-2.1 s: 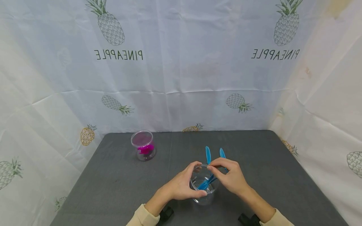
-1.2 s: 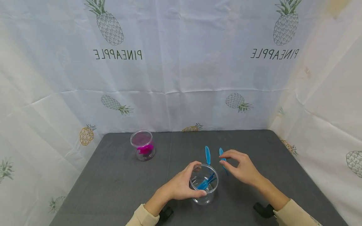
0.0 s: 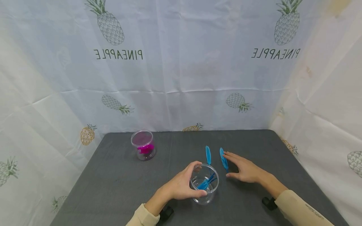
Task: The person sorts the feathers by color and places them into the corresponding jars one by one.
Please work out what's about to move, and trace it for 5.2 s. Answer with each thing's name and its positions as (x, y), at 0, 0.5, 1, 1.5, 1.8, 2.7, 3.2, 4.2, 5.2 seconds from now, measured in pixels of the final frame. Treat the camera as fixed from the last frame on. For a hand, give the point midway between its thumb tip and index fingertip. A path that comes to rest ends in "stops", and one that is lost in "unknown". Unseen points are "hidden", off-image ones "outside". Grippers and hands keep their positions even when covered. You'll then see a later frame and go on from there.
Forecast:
blue feather: (223, 159) (223, 159) (223, 159) (222, 158) (223, 159) (227, 160) (226, 158) (215, 167) (207, 178)
right hand: (226, 166) (226, 169) (224, 169) (223, 165) (224, 161) (231, 152) (233, 150) (224, 154) (212, 166)

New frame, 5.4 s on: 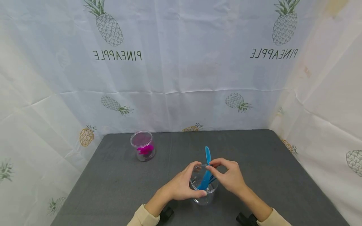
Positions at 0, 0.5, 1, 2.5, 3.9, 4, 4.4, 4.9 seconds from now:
right hand: (209, 169) (209, 171) (215, 161) (209, 167) (211, 157) (212, 156) (214, 153) (221, 147)

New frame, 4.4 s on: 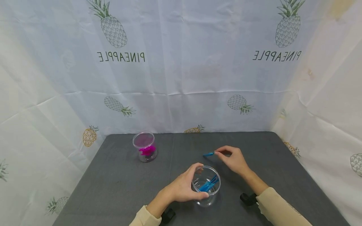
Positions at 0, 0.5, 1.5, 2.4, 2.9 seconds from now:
blue feather: (209, 154) (212, 154) (218, 158) (209, 174) (205, 181)
right hand: (216, 155) (223, 148) (232, 143) (219, 162) (213, 170)

